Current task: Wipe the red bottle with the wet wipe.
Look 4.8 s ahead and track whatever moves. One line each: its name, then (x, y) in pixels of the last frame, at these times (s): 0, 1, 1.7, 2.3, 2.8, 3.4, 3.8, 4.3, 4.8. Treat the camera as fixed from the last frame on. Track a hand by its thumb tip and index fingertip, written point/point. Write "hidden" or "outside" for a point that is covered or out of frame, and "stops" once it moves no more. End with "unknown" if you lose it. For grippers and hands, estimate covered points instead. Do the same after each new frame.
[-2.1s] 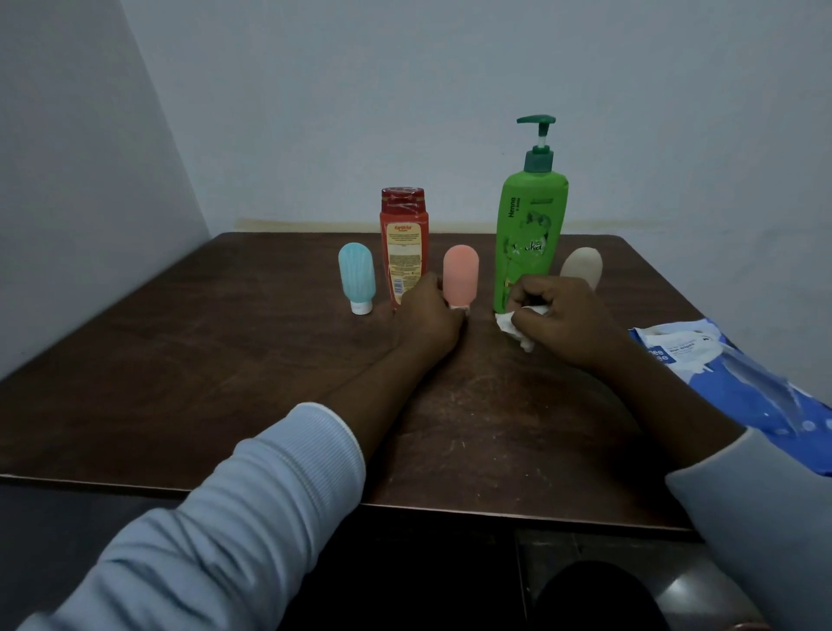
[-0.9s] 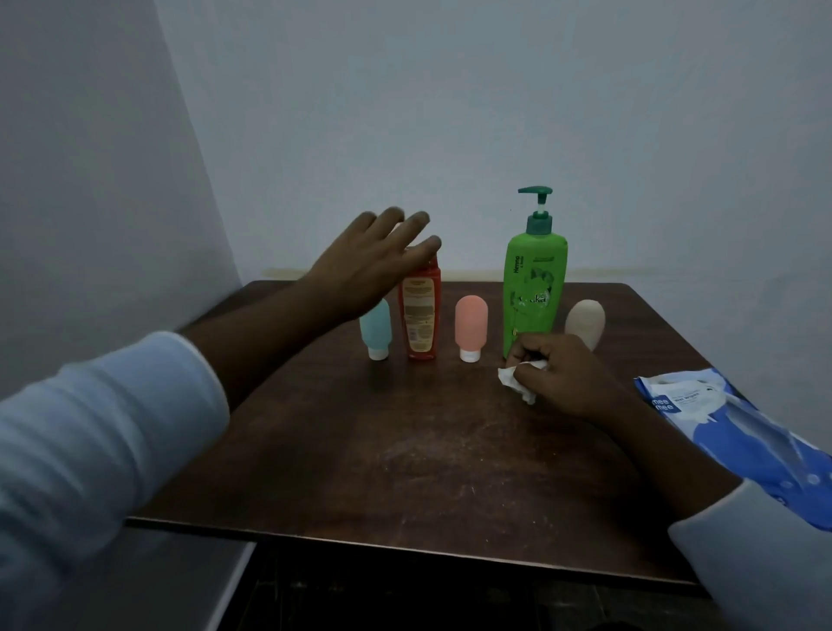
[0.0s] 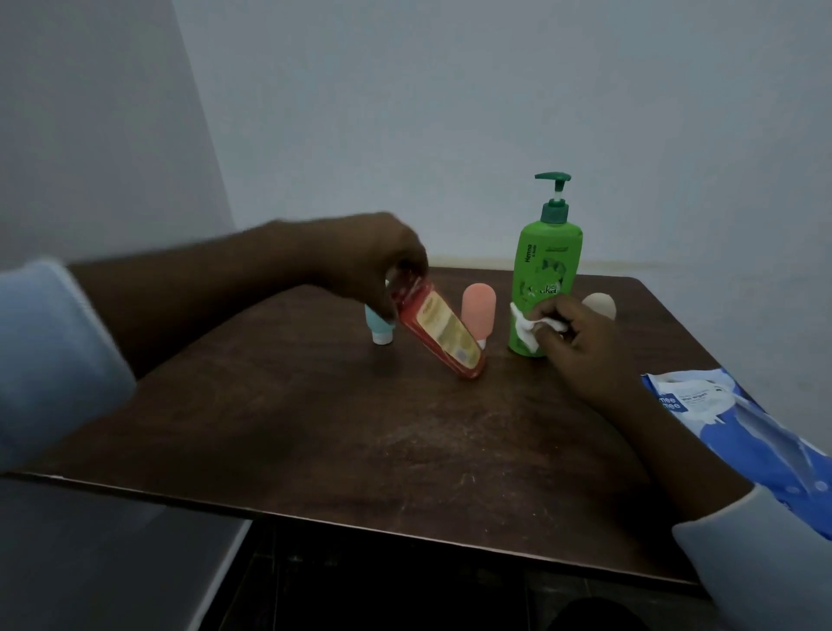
red bottle with yellow label: (437, 323) (407, 441) (470, 406) (449, 415) (452, 415) (443, 429) (446, 431) (473, 418) (440, 428)
white wet wipe: (528, 328) (379, 402) (375, 413) (375, 417) (387, 429) (433, 399) (442, 409) (394, 420) (431, 399)
left hand: (400, 322)/(423, 280) (403, 457)/(341, 324) (398, 451)/(343, 331) (399, 458)/(329, 323) (401, 467)/(331, 321) (406, 472)/(354, 331) (407, 474)/(396, 390) (404, 470)/(404, 413) (408, 469)/(402, 405)
right hand: (539, 327)/(530, 321) (413, 449)/(388, 420) (395, 448)/(367, 405) (408, 446)/(388, 412) (412, 459)/(387, 409) (433, 438)/(423, 373) (437, 445)/(428, 379) (411, 455)/(397, 393) (464, 423)/(452, 376)

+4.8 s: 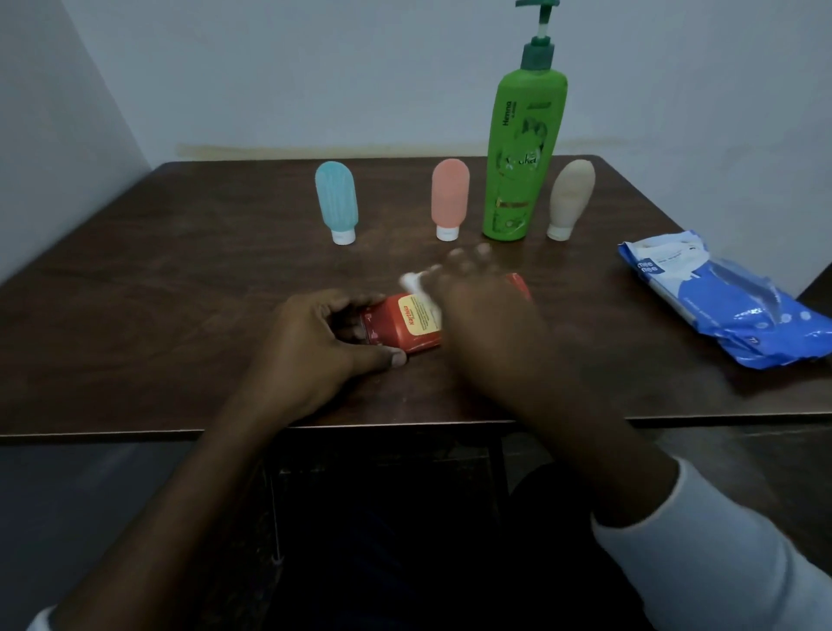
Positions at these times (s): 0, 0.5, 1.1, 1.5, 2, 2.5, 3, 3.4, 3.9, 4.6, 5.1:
red bottle with yellow label: (428, 319) (444, 313) (450, 311) (442, 309) (427, 303) (440, 311) (443, 311) (445, 314) (444, 319) (399, 320) (481, 296)
white wet wipe: (416, 288) (488, 277) (510, 286) (483, 294) (420, 323) (491, 284) (507, 282) (499, 284) (451, 290) (385, 291) (363, 298)
left hand: (402, 362)/(386, 298) (404, 358)/(385, 293) (406, 357)/(384, 294) (402, 335)/(383, 303) (404, 345)/(385, 305) (402, 347)/(385, 300) (405, 352)/(385, 300) (406, 356)/(387, 300) (406, 363)/(386, 305) (395, 361)/(380, 297) (388, 342)/(331, 241)
right hand: (456, 307)/(437, 261) (510, 295)/(492, 258) (539, 301)/(509, 265) (516, 311)/(476, 272) (481, 328)/(433, 280) (513, 323)/(493, 262) (523, 311)/(504, 258) (526, 306)/(498, 256) (476, 306)/(451, 256) (407, 302)/(379, 271) (394, 309)/(363, 282)

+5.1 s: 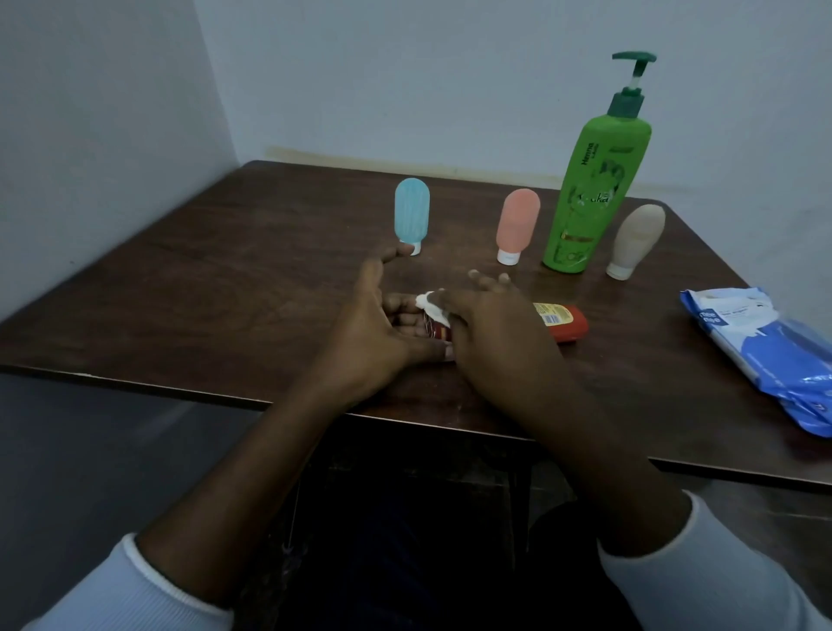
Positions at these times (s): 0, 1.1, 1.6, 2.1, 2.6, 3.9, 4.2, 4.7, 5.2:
red bottle with yellow label: (546, 321) (549, 319) (552, 323) (464, 338) (511, 317) (516, 329) (516, 331) (508, 325) (505, 330)
white wet wipe: (432, 307) (463, 314) (441, 316) (449, 311) (469, 333) (572, 321) (589, 320) (550, 317) (605, 289)
left hand: (451, 351)/(412, 252) (458, 368)/(426, 261) (455, 371)/(429, 272) (457, 374)/(432, 268) (460, 355)/(448, 322) (465, 353)/(455, 319) (461, 352)/(452, 318) (453, 355)/(441, 290) (437, 353)/(446, 323)
right hand: (460, 321)/(434, 292) (493, 355)/(473, 314) (458, 336)/(449, 314) (459, 331)/(452, 300) (490, 367)/(471, 344) (585, 335)/(581, 327) (598, 325)/(590, 305) (577, 315)/(557, 307) (633, 294)/(614, 272)

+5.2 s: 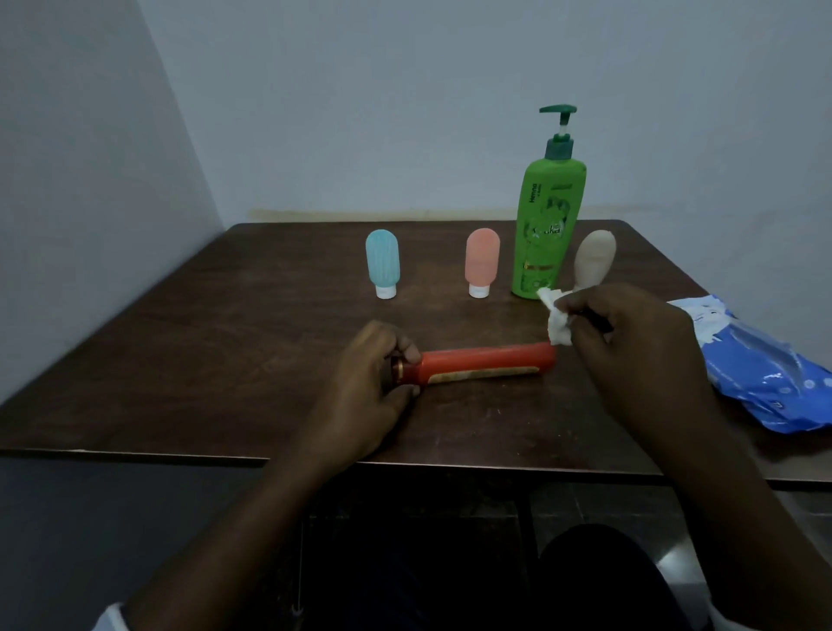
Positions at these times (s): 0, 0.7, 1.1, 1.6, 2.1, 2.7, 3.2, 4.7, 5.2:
red bottle with yellow label: (473, 363) (478, 385) (471, 366) (470, 365) (470, 366) (468, 366) (471, 353) (449, 378) (434, 376)
white wet wipe: (556, 316) (551, 324) (510, 336) (509, 328) (495, 325) (466, 329) (418, 374) (442, 347) (432, 351)
left hand: (413, 392)/(416, 363) (424, 424)/(395, 305) (431, 417)/(415, 349) (429, 416)/(414, 355) (428, 415)/(412, 355) (428, 412)/(413, 355) (422, 413)/(410, 358) (429, 418)/(411, 361) (437, 406)/(415, 346)
right hand: (581, 318)/(562, 300) (571, 335)/(548, 321) (506, 337)/(504, 329) (523, 333)/(506, 301) (494, 352)/(473, 309) (467, 360)/(446, 320) (434, 417)/(418, 398) (464, 357)/(446, 340) (442, 365)/(427, 334)

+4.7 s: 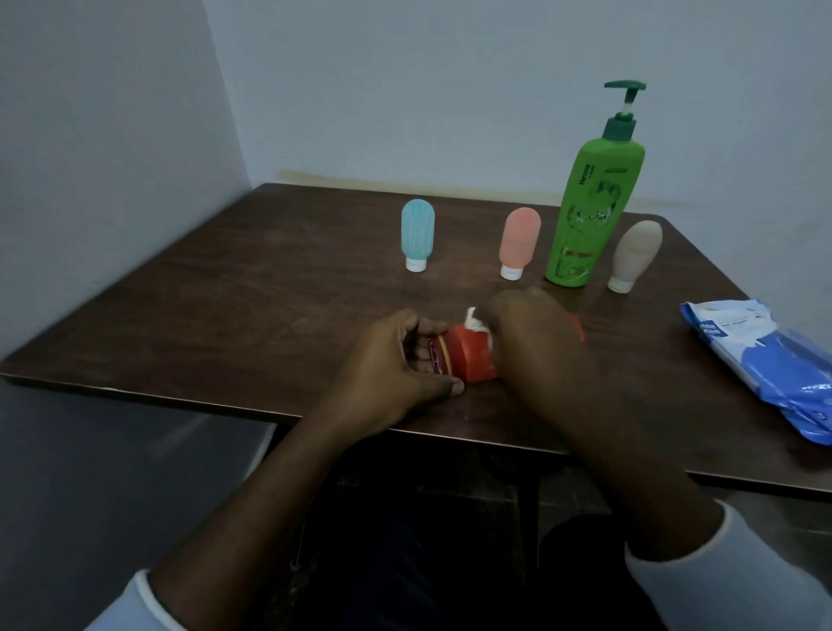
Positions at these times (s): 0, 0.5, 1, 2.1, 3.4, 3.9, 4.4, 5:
red bottle with yellow label: (482, 354) (467, 351) (506, 337) (510, 337) (494, 352) (548, 340) (510, 351) (526, 334)
white wet wipe: (476, 323) (466, 326) (475, 352) (475, 342) (490, 321) (450, 318) (566, 325) (471, 329)
left hand: (459, 392)/(445, 334) (468, 381)/(449, 319) (463, 379)/(447, 333) (461, 393)/(444, 339) (454, 398)/(443, 334) (455, 400)/(441, 339) (464, 383)/(444, 332) (462, 356)/(451, 353)
right hand: (498, 335)/(481, 316) (476, 341)/(462, 308) (502, 384)/(480, 355) (489, 395)/(469, 359) (513, 345)/(492, 296) (452, 362)/(443, 322) (586, 341)/(563, 314) (498, 364)/(468, 336)

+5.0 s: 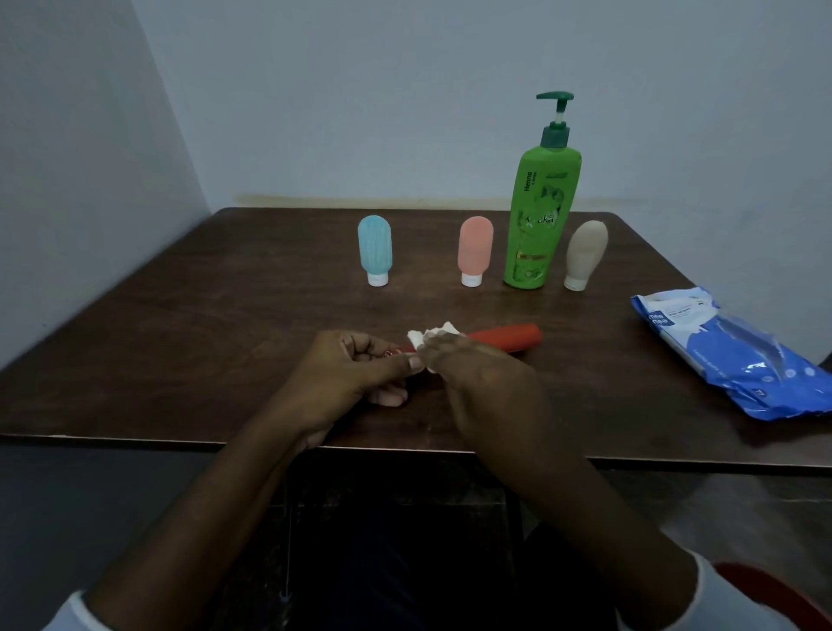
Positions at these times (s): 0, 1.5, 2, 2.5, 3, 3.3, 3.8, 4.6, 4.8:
red bottle with yellow label: (481, 340) (479, 341) (497, 343) (477, 298) (484, 282) (476, 291) (480, 293) (481, 287) (478, 285)
white wet wipe: (428, 340) (407, 353) (410, 355) (517, 288) (561, 228) (458, 204) (455, 209) (483, 211) (512, 223)
left hand: (420, 367)/(412, 365) (415, 396)/(414, 362) (423, 397)/(418, 355) (502, 265)/(442, 271) (501, 260)/(476, 238) (480, 265)/(475, 238) (483, 265)/(479, 233) (492, 282)/(482, 253) (489, 281)/(481, 256)
right hand: (455, 372)/(425, 347) (424, 386)/(406, 351) (427, 379)/(408, 342) (531, 282)/(508, 250) (574, 222)/(559, 198) (484, 226)/(457, 200) (489, 242)/(454, 206) (511, 225)/(494, 187) (523, 238)/(514, 207)

